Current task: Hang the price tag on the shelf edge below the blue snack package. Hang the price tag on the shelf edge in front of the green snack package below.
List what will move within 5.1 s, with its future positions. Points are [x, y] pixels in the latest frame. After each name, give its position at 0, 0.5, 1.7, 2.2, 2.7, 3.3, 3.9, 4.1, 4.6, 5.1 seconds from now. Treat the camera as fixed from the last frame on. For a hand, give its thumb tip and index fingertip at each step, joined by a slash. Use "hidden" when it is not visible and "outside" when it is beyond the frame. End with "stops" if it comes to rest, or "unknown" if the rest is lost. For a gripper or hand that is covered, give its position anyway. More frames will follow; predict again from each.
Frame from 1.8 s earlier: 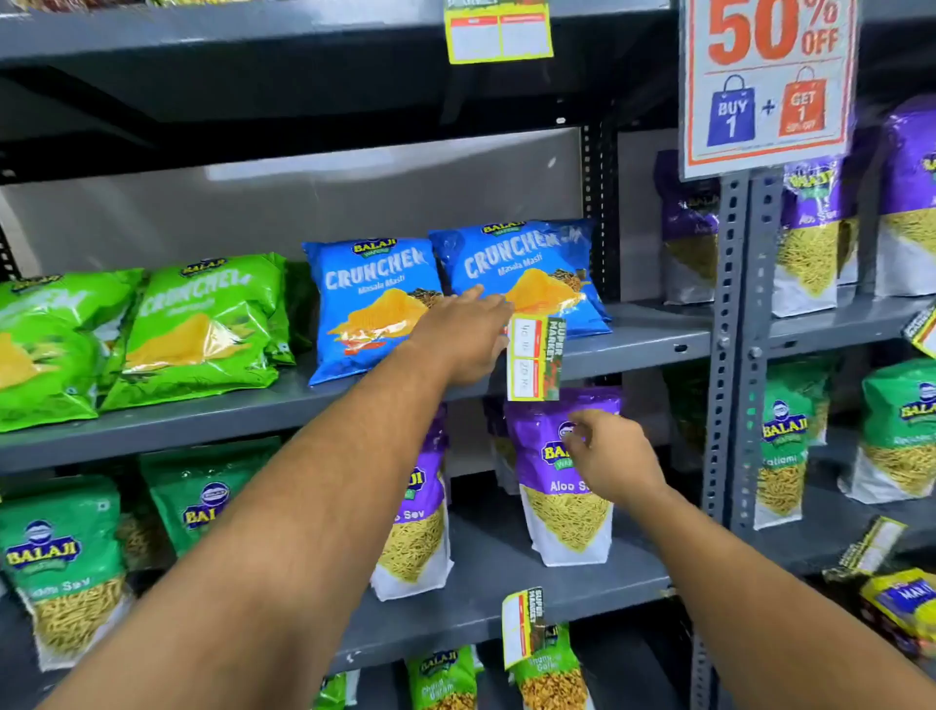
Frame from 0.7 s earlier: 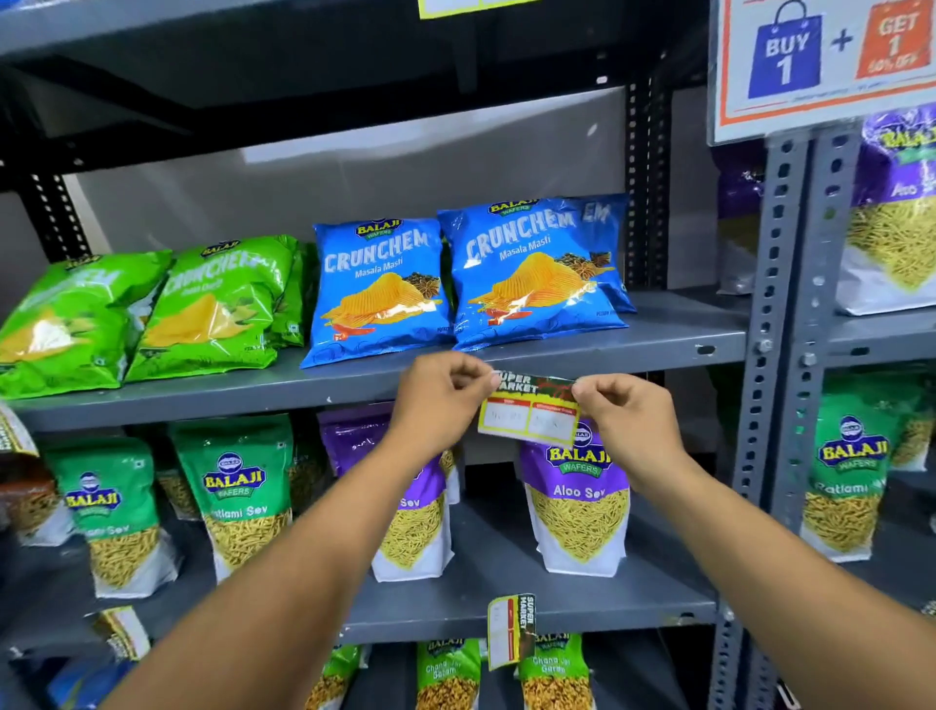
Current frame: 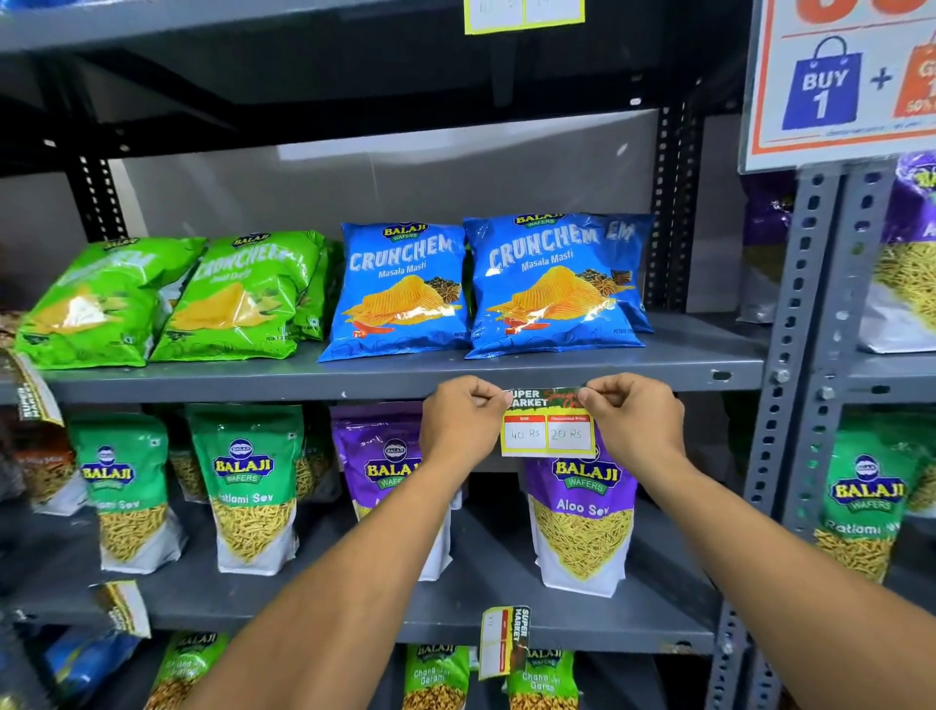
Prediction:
yellow supermarket price tag: [548, 422] [546, 404] stops
yellow supermarket price tag: [505, 640] [505, 640] [505, 643] [509, 661] [535, 701] [542, 691] [542, 674] [543, 675] [541, 666] [541, 666]
left hand: [508, 391]/[504, 403] [507, 371]/[499, 387] [508, 592]/[504, 574] [522, 609]/[523, 612] [496, 655]/[498, 658] [499, 643]/[500, 652] [498, 626]/[488, 638] [498, 622]/[478, 620] [451, 590]/[443, 545] [321, 604]/[316, 560]
right hand: [583, 386]/[584, 393] [582, 368]/[584, 378] [547, 684]/[550, 678] [524, 674]/[523, 680] [564, 672]/[565, 665] [571, 653]/[592, 662] [567, 632]/[591, 645] [566, 630]/[592, 636] [571, 601]/[567, 574] [497, 617]/[490, 575]

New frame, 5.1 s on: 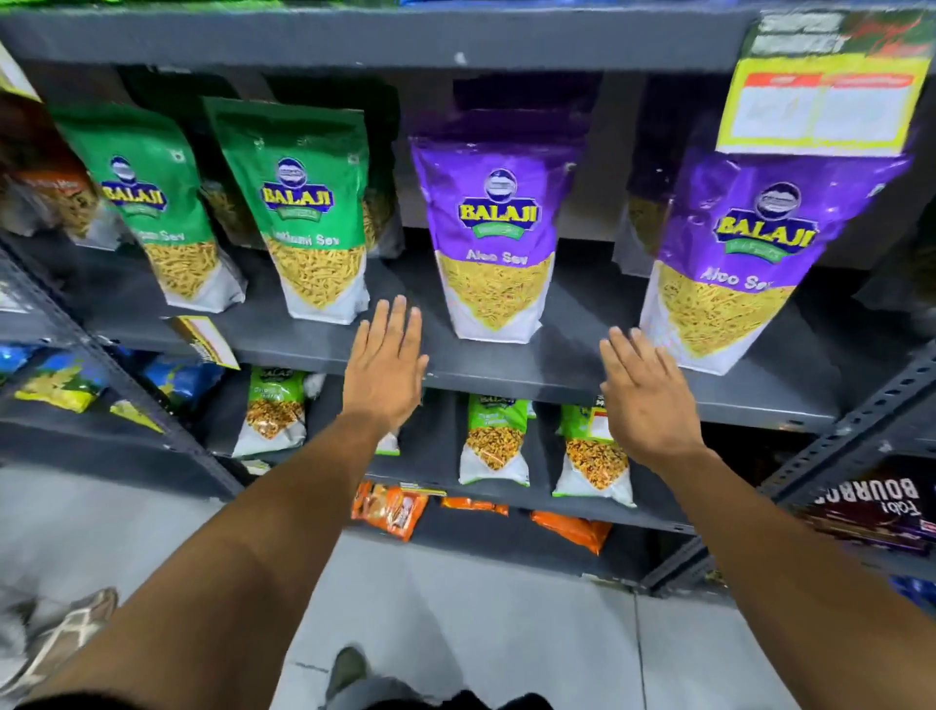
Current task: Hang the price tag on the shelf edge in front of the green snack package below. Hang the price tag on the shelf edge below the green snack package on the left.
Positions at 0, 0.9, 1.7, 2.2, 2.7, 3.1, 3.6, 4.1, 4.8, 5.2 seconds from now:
yellow supermarket price tag: [205, 340] [192, 342] [202, 375] [195, 362] [185, 357] [168, 353] stops
yellow supermarket price tag: [12, 73] [12, 73] [12, 73] [12, 73] [12, 73] [12, 73] outside outside [35, 106] [16, 103]
left hand: [415, 357]/[404, 314] [216, 369]/[227, 370] [202, 364]/[208, 366] [192, 352]/[197, 352] [195, 342]/[152, 327] [146, 239]/[151, 228] [43, 111]/[20, 95] outside outside/[19, 94] outside
right hand: [608, 384]/[603, 345] [193, 333]/[181, 314] [247, 366]/[244, 374] [249, 356]/[245, 364] [246, 350]/[261, 350] [195, 251]/[206, 249] outside outside [45, 59]/[58, 91] [34, 50]/[39, 83]

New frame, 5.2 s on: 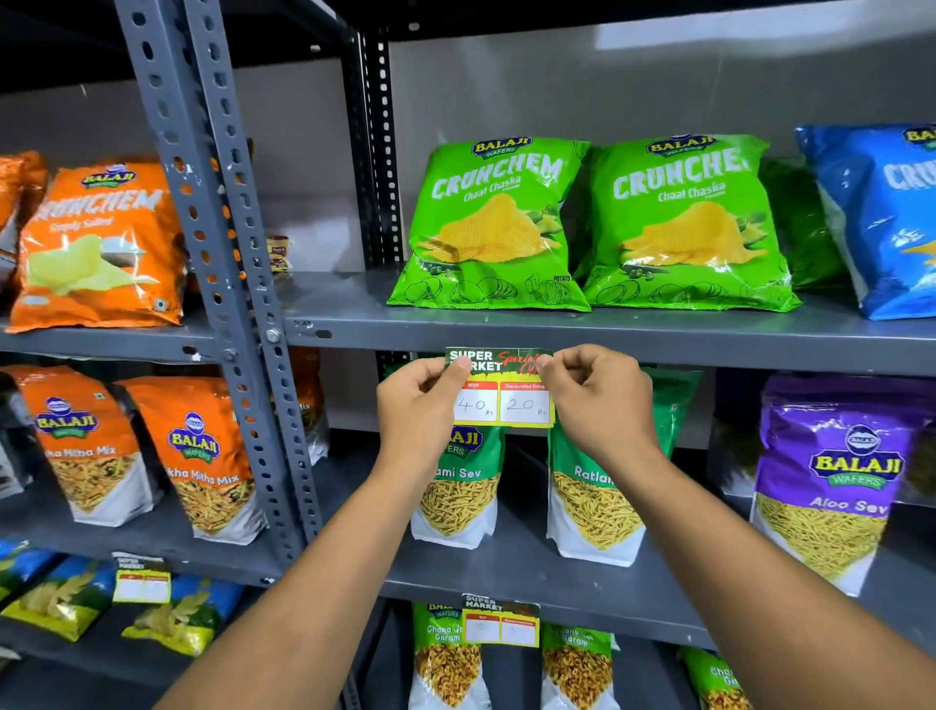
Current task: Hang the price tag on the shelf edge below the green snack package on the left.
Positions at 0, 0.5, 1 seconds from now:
yellow supermarket price tag: [500, 388] [500, 365] [501, 362]
left hand: [467, 357]/[470, 371] [469, 332]/[467, 341] [474, 335]/[407, 316]
right hand: [543, 351]/[549, 377] [538, 330]/[549, 346] [530, 333]/[593, 319]

